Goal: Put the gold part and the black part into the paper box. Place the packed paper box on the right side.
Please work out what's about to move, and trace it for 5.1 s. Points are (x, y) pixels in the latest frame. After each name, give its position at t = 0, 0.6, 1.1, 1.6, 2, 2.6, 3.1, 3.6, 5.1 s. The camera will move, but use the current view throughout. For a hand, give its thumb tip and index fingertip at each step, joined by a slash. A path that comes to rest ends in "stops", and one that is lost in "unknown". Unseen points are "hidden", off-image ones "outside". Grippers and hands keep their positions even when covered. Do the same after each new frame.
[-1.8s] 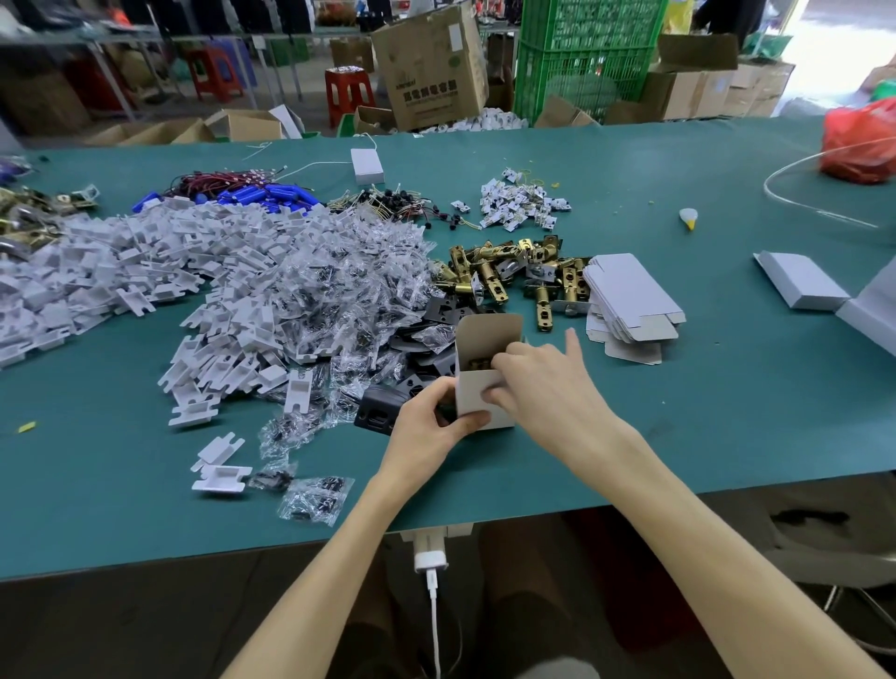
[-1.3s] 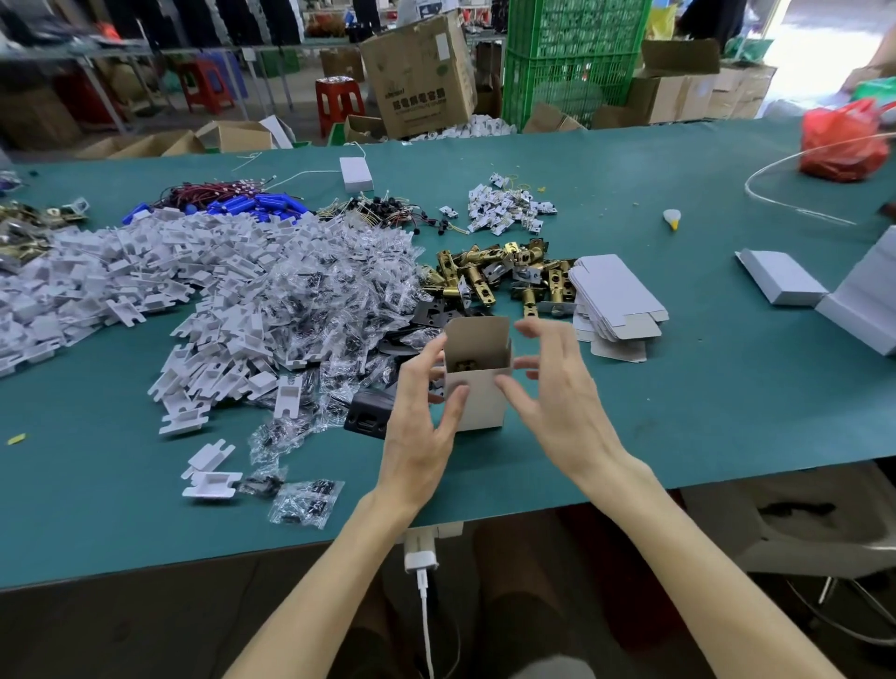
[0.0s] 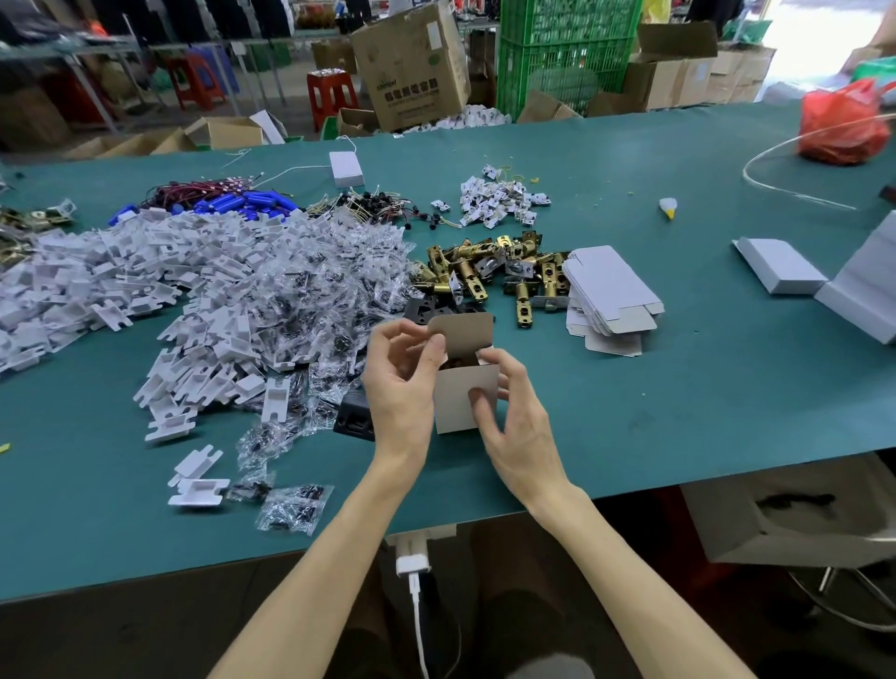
white paper box: (465, 386) (465, 390) (466, 386) (465, 393) (464, 394) (465, 397) (466, 389) (519, 417) (528, 420)
left hand: (440, 338)/(428, 332) (455, 331)/(472, 337) (460, 361)/(459, 343) (458, 356)/(463, 350) (456, 362)/(463, 343) (461, 378)/(468, 351) (463, 376)/(461, 352) (430, 405)/(430, 374) (432, 413)/(450, 391)
right hand: (475, 395)/(482, 354) (472, 392)/(484, 349) (479, 390)/(509, 339) (481, 354)/(478, 343) (481, 355)/(474, 343) (477, 377)/(476, 358) (451, 400)/(476, 340) (437, 405)/(433, 358) (500, 381)/(512, 363)

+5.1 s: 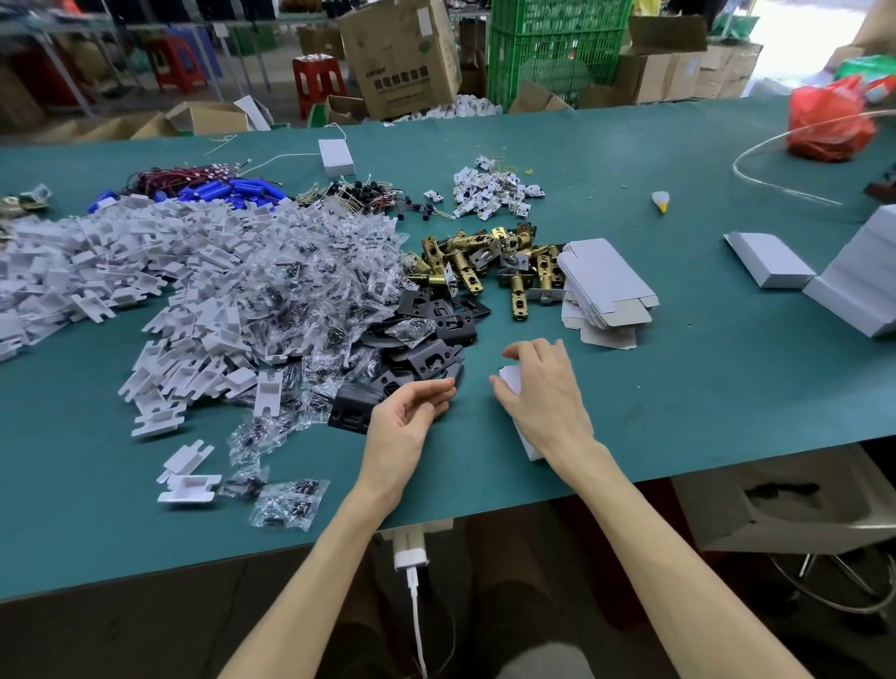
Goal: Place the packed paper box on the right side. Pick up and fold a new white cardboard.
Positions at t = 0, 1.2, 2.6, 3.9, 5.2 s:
white paper box: (526, 413) (671, 376) stops
white paper box: (606, 274) (606, 274) (425, 377) (418, 391) (431, 419)
left hand: (429, 407)/(447, 384) (429, 406)/(451, 386) (400, 364)/(438, 368) (412, 362)/(454, 388) (453, 413)/(470, 385)
right hand: (498, 374)/(509, 357) (582, 349)/(576, 328) (472, 390)/(459, 373) (456, 389)/(462, 369) (459, 388)/(462, 384)

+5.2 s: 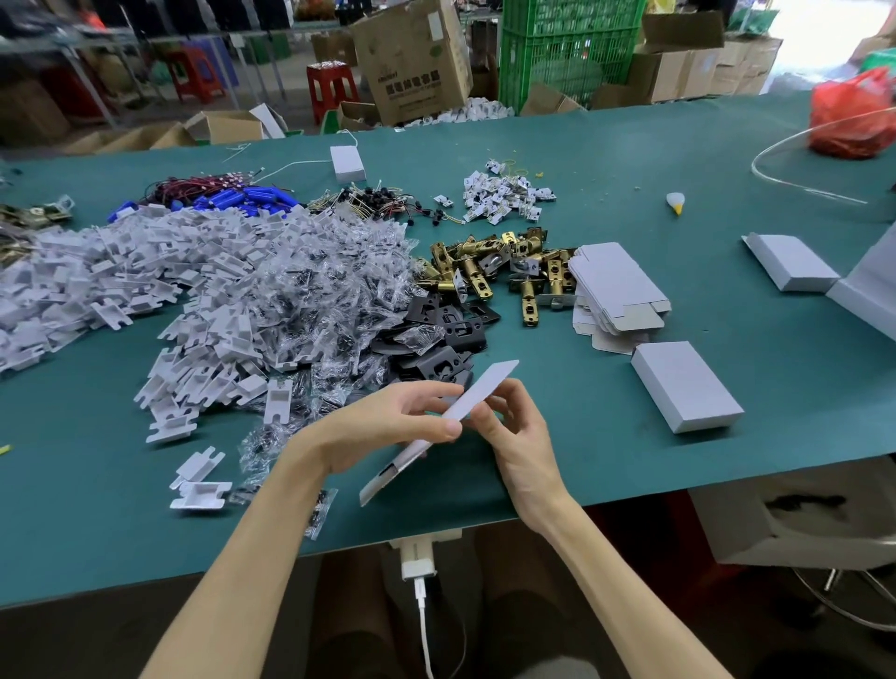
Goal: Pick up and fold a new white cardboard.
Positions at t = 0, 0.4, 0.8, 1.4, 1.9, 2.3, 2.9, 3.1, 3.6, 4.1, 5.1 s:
white paper box: (438, 430) (437, 435) (442, 433) (452, 419) (442, 413) (447, 412) (448, 417) (450, 419) (450, 413) (449, 428) (439, 461)
left hand: (461, 423)/(478, 394) (455, 415)/(477, 406) (455, 409)/(460, 389) (441, 392)/(449, 394) (422, 396)/(429, 387) (424, 390)/(433, 386) (423, 395)/(439, 405) (427, 397)/(443, 403) (425, 390)/(441, 395) (434, 395)/(427, 355) (429, 402)/(416, 360)
right hand: (466, 398)/(471, 393) (457, 408)/(453, 403) (470, 399)/(483, 378) (479, 401)/(476, 379) (472, 402)/(471, 392) (476, 401)/(469, 410) (475, 398)/(464, 430) (476, 393)/(462, 430) (476, 392)/(462, 418) (463, 399)/(482, 366) (469, 402)/(474, 372)

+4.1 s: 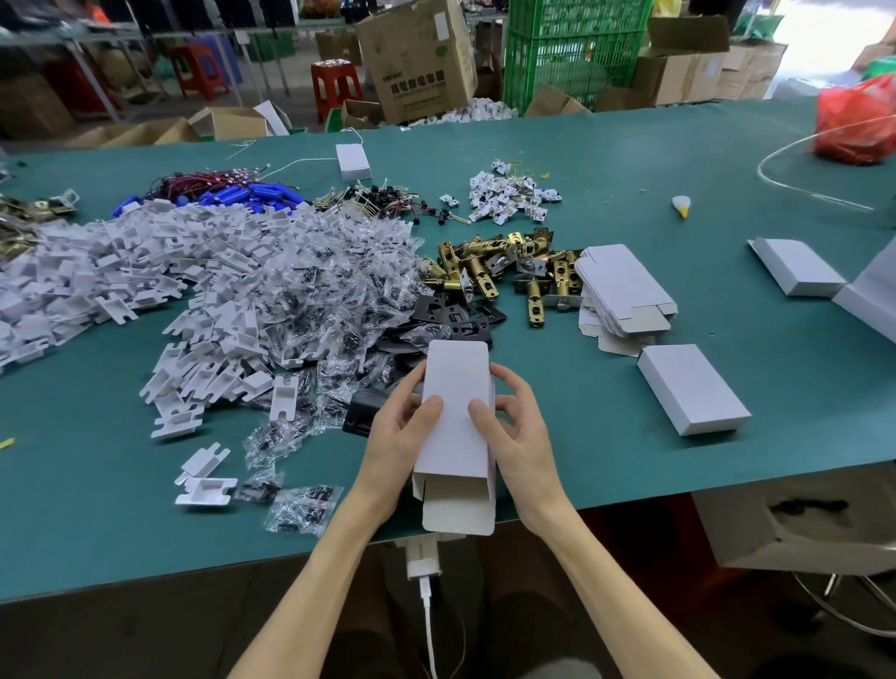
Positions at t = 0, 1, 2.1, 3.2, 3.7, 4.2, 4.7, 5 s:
white paper box: (456, 427) (445, 460) (453, 443) (503, 392) (509, 379) stops
left hand: (442, 394)/(435, 354) (437, 401)/(423, 359) (409, 386)/(431, 390) (436, 395)/(446, 372) (454, 416)/(438, 382) (460, 417)/(457, 397) (452, 406)/(463, 394) (453, 401)/(459, 401)
right hand: (470, 399)/(489, 365) (476, 402)/(481, 372) (484, 404)/(473, 389) (505, 388)/(503, 374) (487, 400)/(485, 381) (483, 406)/(477, 386) (495, 390)/(480, 378) (488, 395)/(476, 382)

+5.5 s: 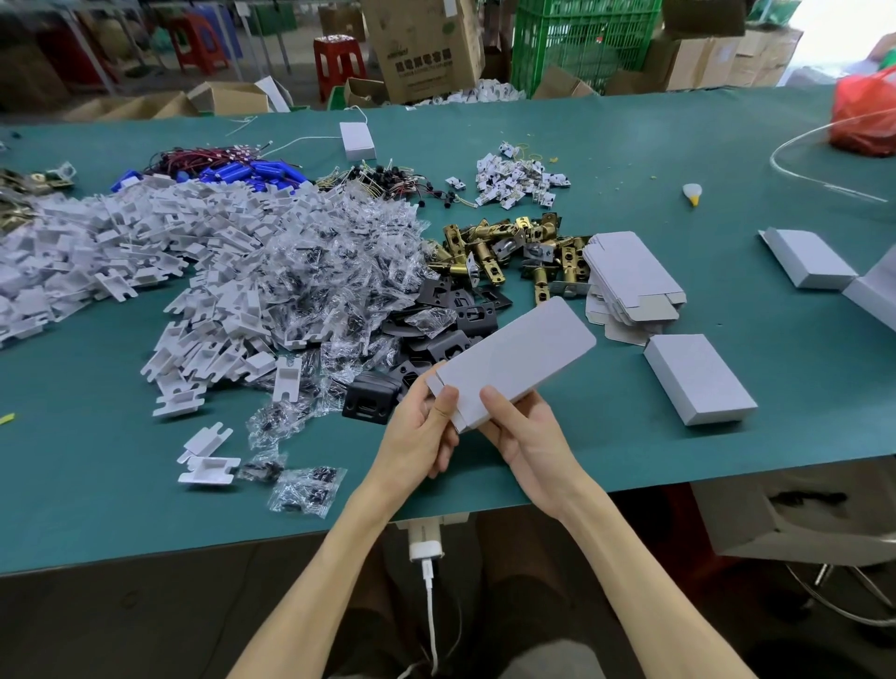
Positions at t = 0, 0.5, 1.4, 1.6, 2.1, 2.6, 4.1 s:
white paper box: (512, 363) (508, 362) (505, 359) (501, 360) (498, 360) (485, 354) (473, 365)
left hand: (451, 384)/(456, 370) (433, 379)/(459, 385) (461, 390)/(459, 373) stops
right hand: (483, 389)/(477, 374) (478, 396)/(474, 382) (470, 398)/(474, 386) (463, 404)/(473, 394) (463, 408)/(471, 394) (466, 402)/(470, 366) (469, 400)/(479, 374)

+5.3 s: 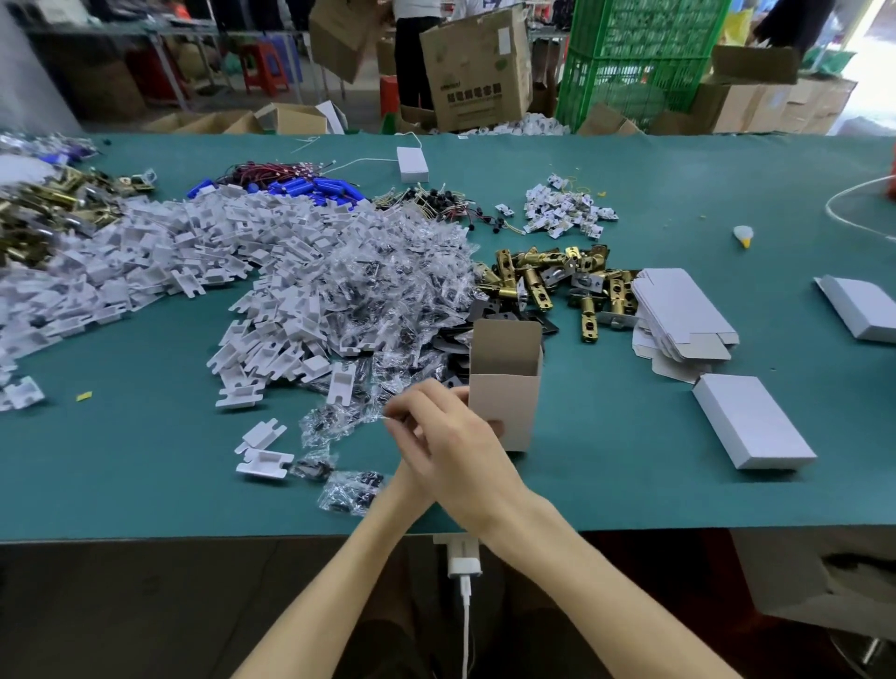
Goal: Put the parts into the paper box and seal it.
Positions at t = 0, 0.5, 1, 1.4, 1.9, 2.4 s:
white paper box: hidden hidden (522, 374) (508, 394) stops
gold metal latch part: (538, 288) (538, 288) (538, 288) (534, 280) (525, 287) (553, 253)
right hand: (393, 414)/(387, 405) (342, 406)/(351, 372) (396, 304)/(395, 282) (516, 288)/(534, 272) (513, 303)/(524, 296) (539, 280)/(539, 275)

